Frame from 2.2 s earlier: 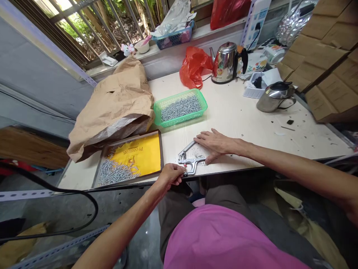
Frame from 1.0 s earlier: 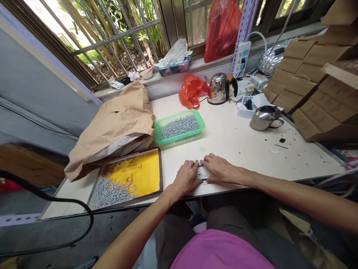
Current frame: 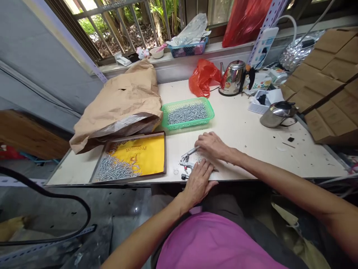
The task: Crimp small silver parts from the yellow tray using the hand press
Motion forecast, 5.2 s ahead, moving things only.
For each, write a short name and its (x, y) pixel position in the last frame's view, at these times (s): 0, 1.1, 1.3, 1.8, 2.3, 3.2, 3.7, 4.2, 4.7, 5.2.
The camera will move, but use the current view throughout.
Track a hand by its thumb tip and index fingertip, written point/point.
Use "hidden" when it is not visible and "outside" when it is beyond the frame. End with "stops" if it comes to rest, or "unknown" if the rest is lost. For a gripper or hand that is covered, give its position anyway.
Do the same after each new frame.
silver hand press pliers: (189, 161) (182, 164) (182, 164) (182, 164) (182, 164) (189, 162) (194, 160) stops
small silver part: hidden hidden hidden (140, 162) (139, 165) (180, 168) (185, 166) (185, 172) stops
left hand: (218, 183)/(215, 166) (134, 172)/(139, 172) (137, 172)/(139, 175) (141, 163)/(141, 166) (141, 165)/(140, 169) (183, 166)/(180, 170) (187, 165)/(183, 171) (189, 171)/(183, 175) stops
right hand: (197, 151)/(196, 150) (194, 127)/(193, 122) (200, 151)/(199, 149) (157, 159)/(157, 159) (141, 162)/(142, 165) (189, 170)/(184, 161) (208, 164)/(206, 164) (208, 164)/(209, 166) (199, 145)/(200, 147) (204, 168)/(199, 148)

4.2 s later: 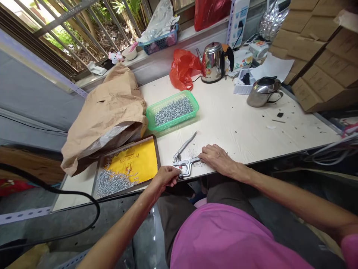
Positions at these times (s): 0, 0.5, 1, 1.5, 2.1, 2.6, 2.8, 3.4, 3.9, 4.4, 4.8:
silver hand press pliers: (186, 160) (186, 161) (187, 161) (192, 157) (194, 153) (184, 161) (181, 162) (183, 170) (182, 164) (186, 162) (187, 162)
small silver part: (180, 172) (181, 172) (182, 172) hidden hidden hidden hidden (162, 127) hidden hidden hidden
small silver part: hidden hidden hidden hidden hidden hidden hidden hidden (150, 169) (181, 170) (182, 172)
left hand: (184, 170)/(179, 175) (183, 172)/(179, 177) (184, 171)/(179, 177) (191, 166)/(189, 156) (196, 157)/(193, 155) (209, 173)/(208, 160) (214, 176)/(209, 161) (135, 178)/(139, 181) (150, 171)/(152, 173) (183, 168)/(180, 175) (187, 171)/(180, 178)
right hand: (202, 159)/(203, 161) (190, 141)/(192, 143) (198, 163)/(191, 145) (198, 162)/(196, 151) (198, 153)/(200, 154) (197, 141)/(199, 141) (186, 150)/(186, 149) (162, 130)/(161, 129) (194, 166)/(192, 162) (200, 161)/(201, 162) (201, 161)/(202, 162)

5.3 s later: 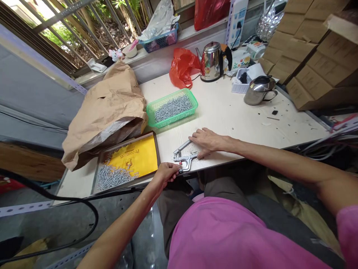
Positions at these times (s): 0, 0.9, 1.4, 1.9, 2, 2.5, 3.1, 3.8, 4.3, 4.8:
silver hand press pliers: (186, 155) (195, 152) (193, 151) (181, 158) (178, 163) (181, 161) (180, 163) (187, 157) stops
small silver part: (180, 167) hidden hidden hidden hidden (159, 154) hidden hidden hidden hidden
left hand: (184, 165)/(178, 172) (196, 158)/(195, 149) (195, 157)/(196, 149) (210, 171)/(206, 158) (211, 175)/(206, 160) (190, 176)/(191, 168) (132, 173)/(134, 177) (183, 165)/(180, 172) stops
right hand: (198, 158)/(191, 142) (201, 156)/(200, 149) (198, 154)/(198, 146) (189, 140)/(189, 140) (181, 158)/(181, 158) (161, 152)/(162, 155) (187, 157)/(186, 156) (202, 153)/(202, 155) (199, 157)/(195, 146) (201, 158)/(189, 137)

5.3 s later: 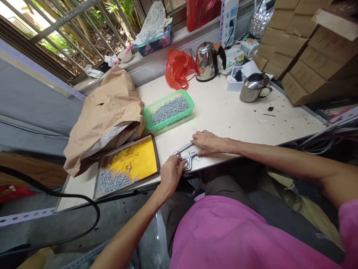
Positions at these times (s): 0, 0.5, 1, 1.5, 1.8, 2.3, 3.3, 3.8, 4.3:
silver hand press pliers: (187, 155) (195, 149) (194, 147) (180, 158) (181, 159) (174, 164) (174, 164) (178, 160) (184, 156)
small silver part: hidden hidden hidden hidden hidden hidden (126, 173) (174, 167) (179, 165)
left hand: (185, 161)/(183, 160) (196, 155)/(194, 148) (196, 154)/(195, 147) (211, 166)/(207, 154) (203, 188)/(204, 180) (129, 174)/(130, 174) (130, 173)/(129, 173) (175, 166)/(174, 168) (181, 163)/(179, 168)
right hand: (199, 155)/(196, 146) (200, 153)/(199, 147) (198, 151)/(197, 145) (184, 148)/(184, 148) (178, 169)/(181, 170) (174, 120)/(171, 116) (136, 167)/(136, 167) (190, 159)/(189, 157) (200, 156)/(198, 158)

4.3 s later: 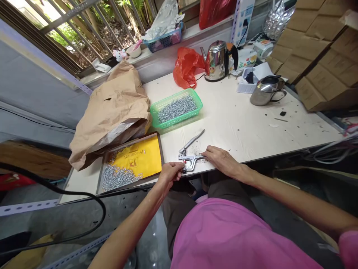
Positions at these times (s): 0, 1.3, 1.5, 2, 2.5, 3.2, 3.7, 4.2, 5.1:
silver hand press pliers: (191, 156) (197, 152) (198, 151) (197, 149) (187, 158) (185, 166) (185, 162) (189, 157) (189, 158)
small silver part: (185, 165) hidden hidden hidden hidden (167, 118) hidden hidden hidden
small silver part: hidden hidden hidden hidden hidden (141, 158) (148, 154) (183, 167) (184, 167)
left hand: (187, 163)/(184, 168) (197, 161)/(196, 148) (199, 158)/(198, 145) (200, 153)/(198, 149) (213, 171)/(210, 158) (141, 160)/(142, 159) (150, 154)/(151, 156) (187, 166)/(182, 170) (187, 168)/(184, 172)
right hand: (206, 157)/(204, 159) (203, 160)/(200, 147) (205, 159)/(201, 147) (203, 150)/(203, 148) (196, 138)/(196, 137) (166, 122)/(165, 121) (195, 162)/(195, 162) (200, 157)/(201, 159) (202, 162)/(191, 140)

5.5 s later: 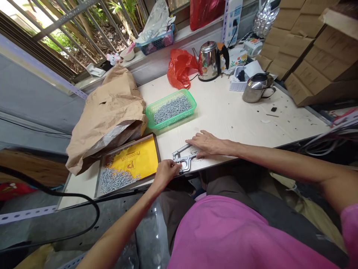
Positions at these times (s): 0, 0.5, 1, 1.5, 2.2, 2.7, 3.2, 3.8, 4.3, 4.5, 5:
silver hand press pliers: (185, 157) (194, 149) (194, 146) (181, 155) (180, 163) (180, 161) (187, 155) (188, 155) (188, 155) (188, 155) (195, 148)
small silver part: (181, 167) hidden hidden hidden (159, 129) hidden hidden hidden hidden hidden hidden
small silver part: hidden hidden hidden hidden hidden (141, 170) (181, 163) (183, 164) (184, 165) (184, 166) hidden
left hand: (181, 164)/(178, 169) (196, 157)/(194, 144) (195, 152)/(193, 144) (211, 167)/(207, 153) (136, 177)/(139, 178) (142, 171)/(145, 172) (181, 161)/(181, 165) (186, 162)/(183, 168) (187, 164)/(184, 169) (187, 163)/(184, 169) (196, 157)/(194, 143)
right hand: (197, 156)/(188, 143) (201, 154)/(198, 145) (199, 150)/(199, 143) (189, 136)/(189, 136) (161, 131)/(161, 133) (187, 152)/(187, 151) (201, 151)/(202, 153) (201, 152)/(202, 153) (201, 157)/(189, 137) (200, 156)/(191, 139) (201, 154)/(197, 143)

